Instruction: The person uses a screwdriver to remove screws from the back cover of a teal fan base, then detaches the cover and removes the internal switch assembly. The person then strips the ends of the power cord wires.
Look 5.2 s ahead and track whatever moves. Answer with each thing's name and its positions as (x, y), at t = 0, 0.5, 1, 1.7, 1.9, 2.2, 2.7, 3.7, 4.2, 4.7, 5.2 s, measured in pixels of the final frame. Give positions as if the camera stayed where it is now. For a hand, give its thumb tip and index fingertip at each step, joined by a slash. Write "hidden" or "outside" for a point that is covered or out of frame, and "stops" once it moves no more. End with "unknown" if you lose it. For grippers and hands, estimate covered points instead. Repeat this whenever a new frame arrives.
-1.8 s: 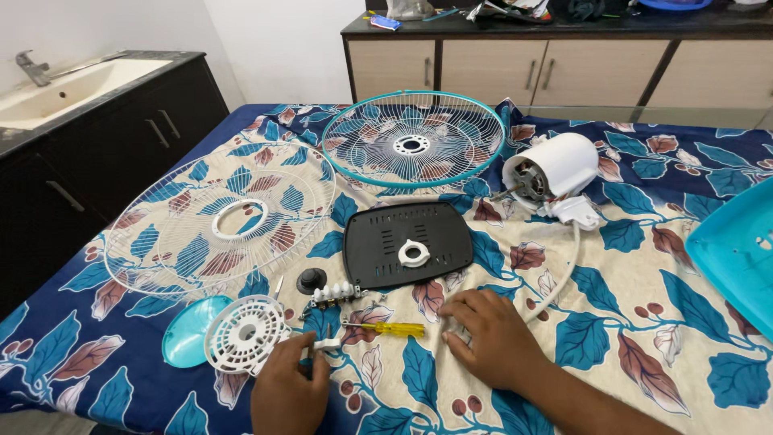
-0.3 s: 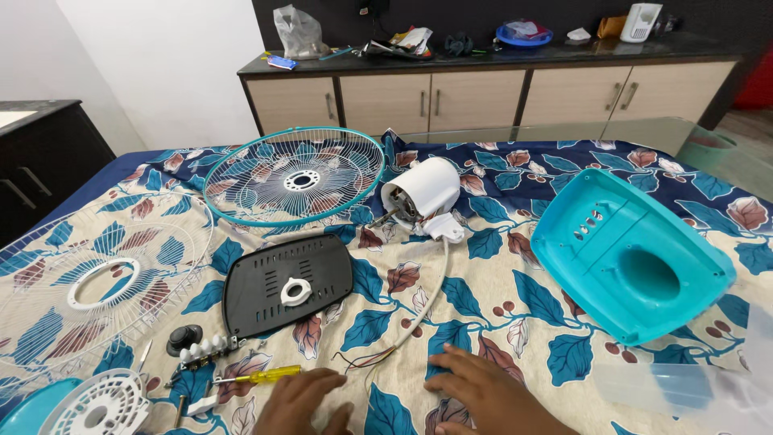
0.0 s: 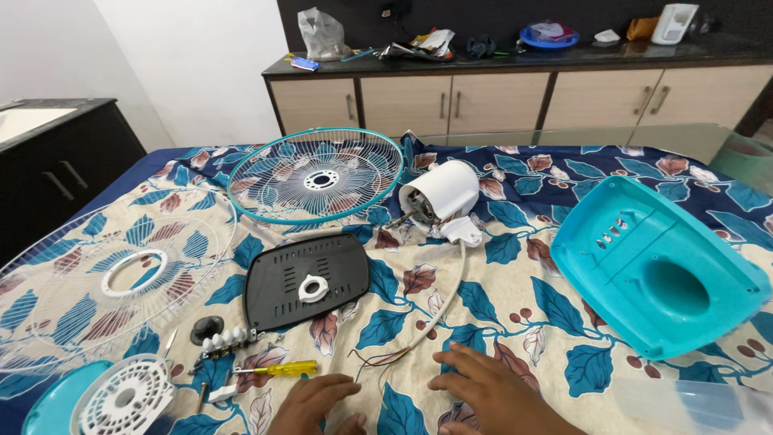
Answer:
small thin craft knife: (169, 344) (169, 344) (169, 344) (169, 344) hidden hidden hidden (154, 410) (298, 364) (427, 324) (453, 299)
round white slotted motor cover: (123, 396) (118, 402) (108, 396) (79, 395) (80, 395) (74, 398) (75, 398) (71, 397) (71, 400) (91, 392) (91, 392)
left hand: (357, 416)/(356, 383) (187, 419)/(169, 401) (119, 429)/(110, 418) (104, 422)/(92, 414) (105, 425)/(94, 415) (98, 427)/(86, 417) (101, 426)/(89, 416) (95, 426)/(83, 418) (106, 427)/(78, 423) (181, 402)/(172, 394) (380, 369)/(362, 340)
right hand: (440, 432)/(433, 387) outside/(333, 405) outside outside/(152, 388) (166, 434)/(156, 424) (154, 431)/(135, 405) (165, 430)/(151, 421) outside/(173, 407) outside/(216, 416) (428, 334)/(438, 326) (452, 319)/(458, 320)

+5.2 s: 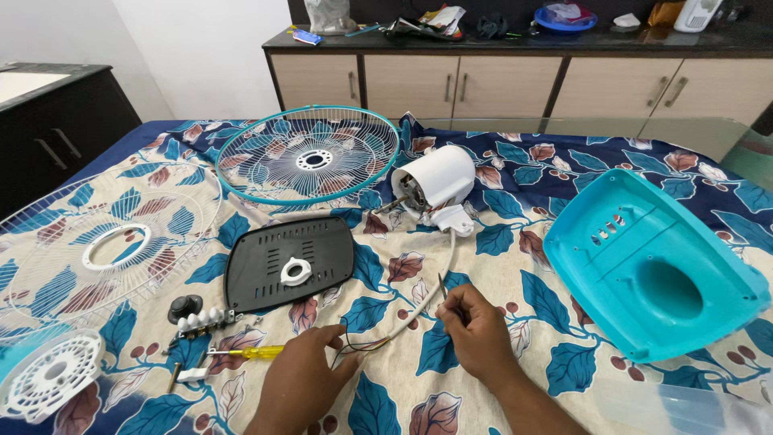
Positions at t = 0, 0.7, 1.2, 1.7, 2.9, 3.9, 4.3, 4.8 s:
white power cord with coloured wire ends: (429, 296) (436, 296) (426, 301) (426, 312) (443, 292) stops
small thin craft knife: (443, 290) (439, 273) (439, 287) (428, 285) (416, 320) (409, 323) stops
left hand: (359, 357)/(344, 327) (392, 308)/(395, 283) (391, 294)/(390, 299) (397, 310)/(398, 302) (393, 316)/(386, 314) (394, 312)/(396, 309) (392, 311)/(395, 304) (395, 311)/(393, 311)
right hand: (439, 310)/(445, 312) (450, 299)/(438, 288) (435, 312)/(442, 298) (425, 304)/(430, 289) (421, 349)/(428, 325) (411, 346)/(417, 331) stops

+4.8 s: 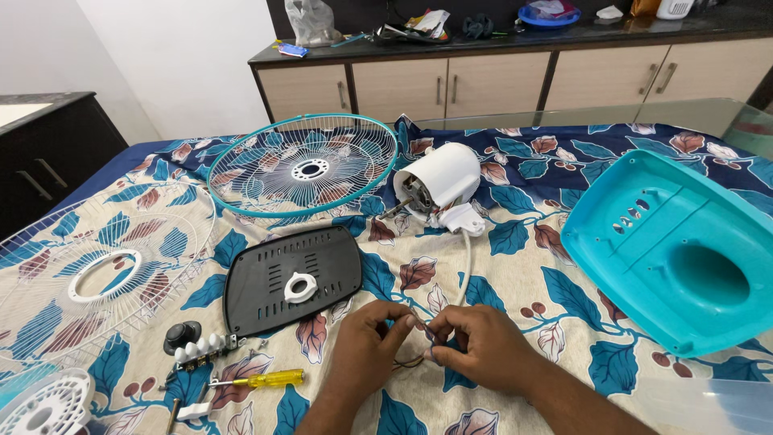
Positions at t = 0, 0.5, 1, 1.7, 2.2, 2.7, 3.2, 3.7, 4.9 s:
white power cord with coloured wire ends: (460, 298) (461, 291) (462, 294) (461, 294) (462, 289) (454, 310) (463, 288) (462, 297) (451, 318)
small thin craft knife: (429, 332) (426, 324) (427, 324) (429, 327) (438, 307) (461, 300) (447, 294) (455, 301) (442, 292)
left hand: (411, 320)/(409, 320) (408, 318)/(408, 316) (408, 318)/(409, 315) (407, 318)/(406, 315) (407, 317)/(406, 312) (413, 323)/(409, 308) (417, 337)/(414, 311) stops
right hand: (430, 357)/(435, 340) (433, 349)/(434, 322) (431, 351)/(428, 324) (431, 348)/(429, 327) (445, 329)/(443, 308) (483, 319)/(474, 304) (429, 334)/(427, 319) (429, 331)/(436, 334) (452, 305)/(449, 305)

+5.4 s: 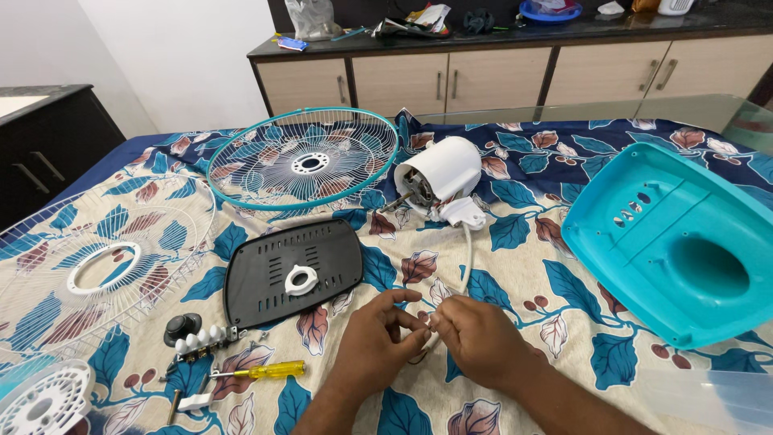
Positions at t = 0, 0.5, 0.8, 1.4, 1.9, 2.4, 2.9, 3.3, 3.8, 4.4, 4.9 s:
right hand: (433, 320)/(445, 326) (442, 323)/(437, 302) (433, 326)/(440, 326) (436, 313)/(450, 328) (433, 325)/(440, 325) (448, 299)/(439, 316) (436, 315)/(443, 325) (452, 298)/(450, 315) (433, 320)/(445, 322) (455, 300)/(453, 320) (433, 313)/(451, 329)

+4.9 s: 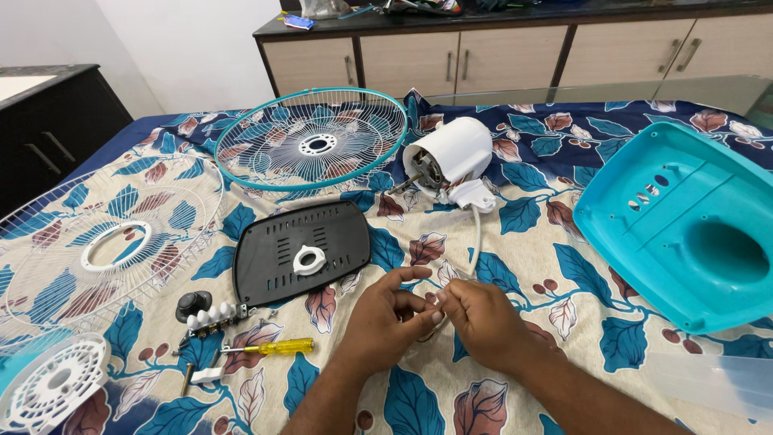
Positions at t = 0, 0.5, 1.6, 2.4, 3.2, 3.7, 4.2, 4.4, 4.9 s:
white power cord with coloured wire ends: (471, 271) (472, 267) (462, 292) (473, 266) (474, 270) (468, 283) stops
small thin craft knife: (458, 269) hidden (479, 285) (445, 296) (445, 295) (445, 309) stops
left hand: (437, 317)/(427, 275) (439, 315)/(426, 277) (429, 309)/(421, 275) (434, 312)/(429, 274) (436, 309)/(425, 268) (425, 299)/(425, 291) stops
right hand: (439, 295)/(456, 312) (442, 304)/(450, 307) (494, 305)/(490, 285) (453, 312)/(446, 291) (447, 302)/(431, 294) (450, 325)/(436, 321) stops

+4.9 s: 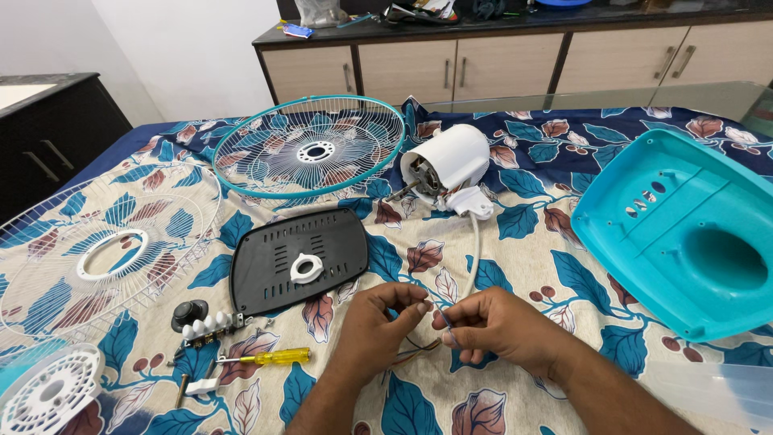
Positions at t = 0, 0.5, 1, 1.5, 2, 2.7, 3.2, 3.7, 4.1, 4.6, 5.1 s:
white power cord with coloured wire ends: (469, 288) (468, 288) (469, 287) (464, 299) (464, 299) (463, 298) (468, 292) (474, 274) (463, 305) stops
small thin craft knife: (444, 318) (445, 317) (450, 310) (486, 271) (510, 272) (510, 286) (509, 293) (508, 301) (508, 307) (508, 307) (519, 298)
left hand: (425, 307)/(428, 300) (425, 307)/(427, 301) (425, 308)/(427, 301) (412, 300)/(408, 284) (388, 289)/(382, 269) (390, 371)/(399, 357) (430, 331)/(429, 326) (432, 316)/(431, 310) (424, 319)/(424, 318) stops
right hand: (445, 337)/(439, 330) (447, 338)/(439, 329) (453, 331)/(441, 324) (496, 294)/(498, 276) (522, 279)/(519, 268) (523, 284)/(532, 276) (501, 278)/(505, 268) (449, 319)/(447, 312) (456, 305)/(456, 310) (516, 284)/(520, 272) (510, 313)/(528, 299)

